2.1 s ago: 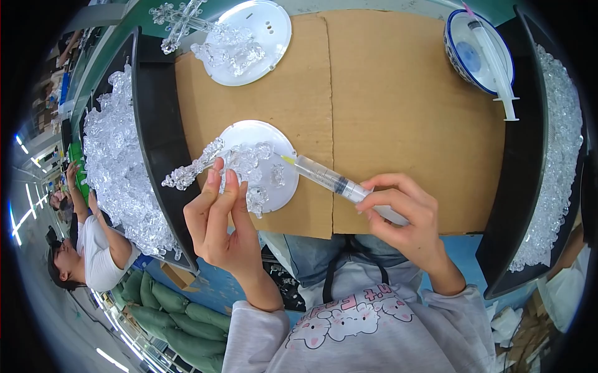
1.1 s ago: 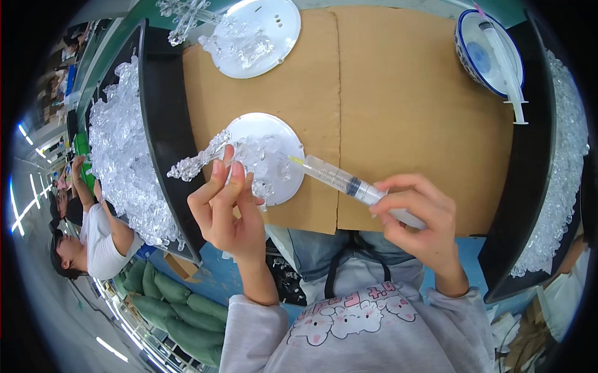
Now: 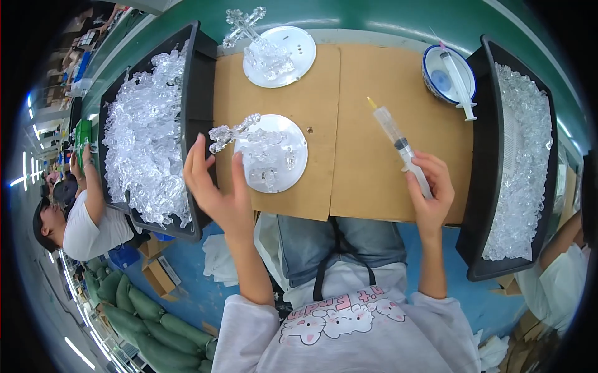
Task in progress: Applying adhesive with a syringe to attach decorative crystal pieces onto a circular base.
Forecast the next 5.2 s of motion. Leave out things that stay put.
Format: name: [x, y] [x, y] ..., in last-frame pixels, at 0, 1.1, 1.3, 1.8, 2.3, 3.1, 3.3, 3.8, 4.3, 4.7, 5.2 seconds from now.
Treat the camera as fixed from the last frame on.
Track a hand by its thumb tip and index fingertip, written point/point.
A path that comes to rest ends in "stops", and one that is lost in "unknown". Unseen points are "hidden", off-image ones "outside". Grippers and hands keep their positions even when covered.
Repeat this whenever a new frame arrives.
syringe with yellow needle: [402, 145] [401, 134] stops
white round base with crystal cross: [271, 154] outside outside outside outside outside outside outside outside outside hidden
white round base with crystal cross: [279, 57] [279, 57] [279, 57] [259, 130] [245, 151] [254, 145] [254, 145] [263, 140] [266, 138] stops
clear crystal figurine: hidden hidden hidden hidden [168, 63] [311, 182] [308, 172] [312, 96] [304, 101] [311, 96] [309, 100]
left hand: [232, 155]/[210, 139] outside [279, 17]/outside [246, 96]/[241, 75] [258, 196]/[248, 180] [288, 195]/[268, 165] [298, 190]/[285, 161] [269, 183]/[261, 168] [274, 181]/[266, 166] stops
right hand: [410, 176]/[414, 160] [416, 238]/[433, 212] [418, 228]/[432, 206] [340, 131]/[330, 107] [183, 56]/[175, 56] [329, 193]/[323, 156] [306, 179]/[309, 156] [304, 96]/[315, 90] [295, 106]/[309, 95] [302, 97]/[314, 88] [302, 97]/[311, 89]

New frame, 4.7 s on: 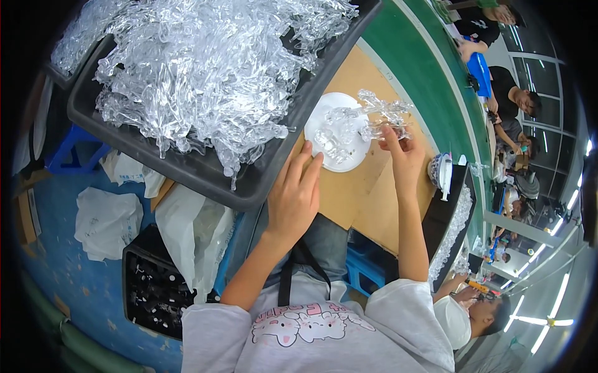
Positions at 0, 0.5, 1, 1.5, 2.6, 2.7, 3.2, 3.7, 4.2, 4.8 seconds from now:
white round base with crystal cross: hidden hidden hidden hidden [412, 77] [409, 93] [404, 116] [404, 116] [399, 112] [396, 112]
clear crystal figurine: hidden hidden hidden hidden hidden hidden [322, 6] [480, 118] [420, 115] [418, 114]
left hand: [315, 174]/[320, 157] [316, 175]/[322, 157] [317, 175]/[321, 156] [316, 172]/[322, 155] [303, 174]/[313, 156] [303, 173]/[313, 155] [303, 174]/[312, 158] [317, 208]/[327, 189] [386, 170]/[388, 142] unknown
right hand: [384, 128]/[386, 126] [387, 129]/[387, 126] [382, 132]/[387, 126] [370, 133]/[380, 127] [438, 58]/[438, 52] [432, 75]/[432, 68] [332, 14]/[339, 9] [475, 119]/[475, 95] [420, 112]/[412, 105] [411, 112]/[411, 107]

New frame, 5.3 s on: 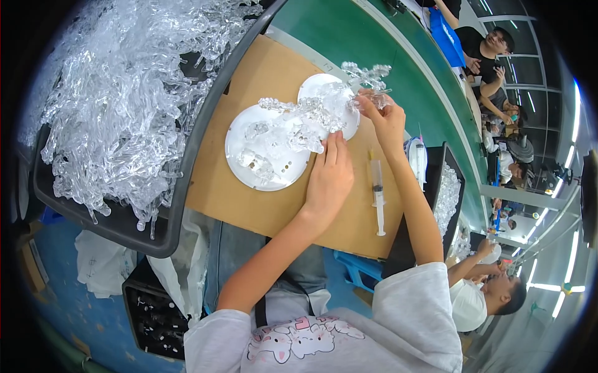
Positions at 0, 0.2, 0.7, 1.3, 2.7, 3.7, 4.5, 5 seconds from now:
small clear crystal piece: hidden hidden hidden hidden hidden [379, 200] [290, 161] [283, 165]
right hand: [360, 100]/[361, 94] [356, 101]/[358, 94] [368, 100]/[366, 93] [356, 102]/[359, 96] [422, 172]/[428, 168] [387, 203]/[382, 185] [289, 167]/[293, 153] [282, 169]/[294, 159]

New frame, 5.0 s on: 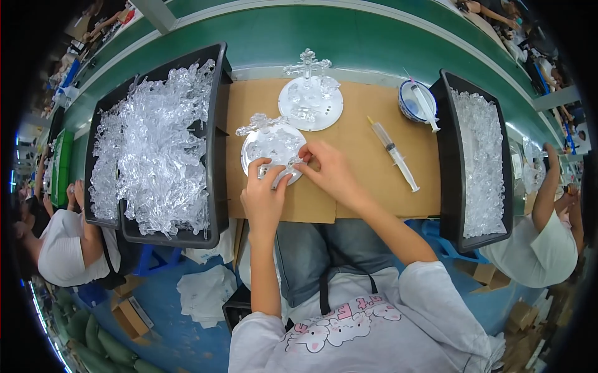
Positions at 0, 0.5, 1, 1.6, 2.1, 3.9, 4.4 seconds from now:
syringe with yellow needle: [393, 152] [393, 152] [391, 150] [384, 160] [385, 161] [337, 194] [341, 173]
small clear crystal piece: [295, 163] [277, 170] [281, 165] [286, 161] [291, 159] [291, 161] [303, 154]
left hand: [288, 176]/[283, 167] [283, 171]/[278, 169] [279, 171]/[274, 168] [271, 175]/[268, 169] [276, 173]/[273, 164] [277, 175]/[277, 164] [269, 171]/[268, 156]
right hand: [296, 166]/[304, 155] [352, 164]/[354, 148] [398, 172]/[398, 157] [395, 185]/[396, 171] [395, 185]/[397, 171] [355, 216]/[350, 205] [357, 195]/[355, 185]

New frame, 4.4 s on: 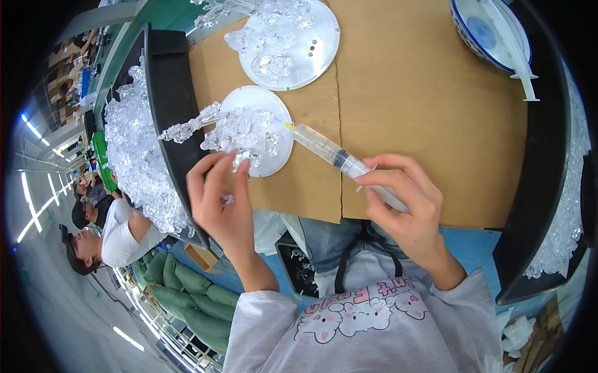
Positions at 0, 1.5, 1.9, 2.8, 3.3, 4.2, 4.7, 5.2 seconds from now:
syringe with yellow needle: [344, 160] [338, 158] [341, 157] [347, 156] [362, 156] [431, 157] [418, 118] [388, 81]
white round base with crystal cross: [254, 131] [254, 130] [254, 131] [254, 130] [254, 131] [140, 59] outside outside
small clear crystal piece: [227, 200] [214, 192] [215, 193] [218, 193] [226, 188] hidden hidden outside
left hand: [245, 162]/[233, 150] [230, 149]/[221, 136] [228, 150]/[219, 138] [226, 151]/[219, 135] [235, 157]/[217, 134] unknown

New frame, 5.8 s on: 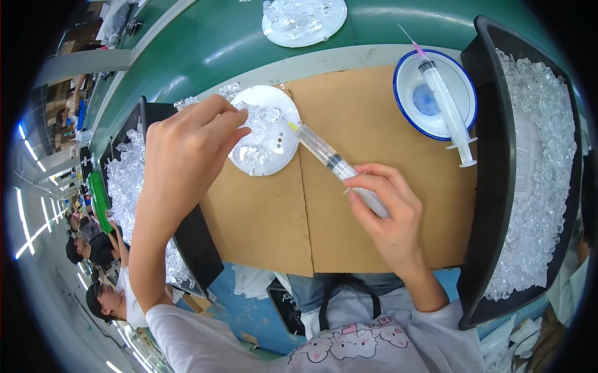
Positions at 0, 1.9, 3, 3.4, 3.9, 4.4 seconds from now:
left hand: [242, 133]/[239, 120] [235, 133]/[233, 121] [242, 130]/[235, 120] [238, 131]/[235, 120] [245, 121]/[232, 125] [242, 113]/[239, 113]

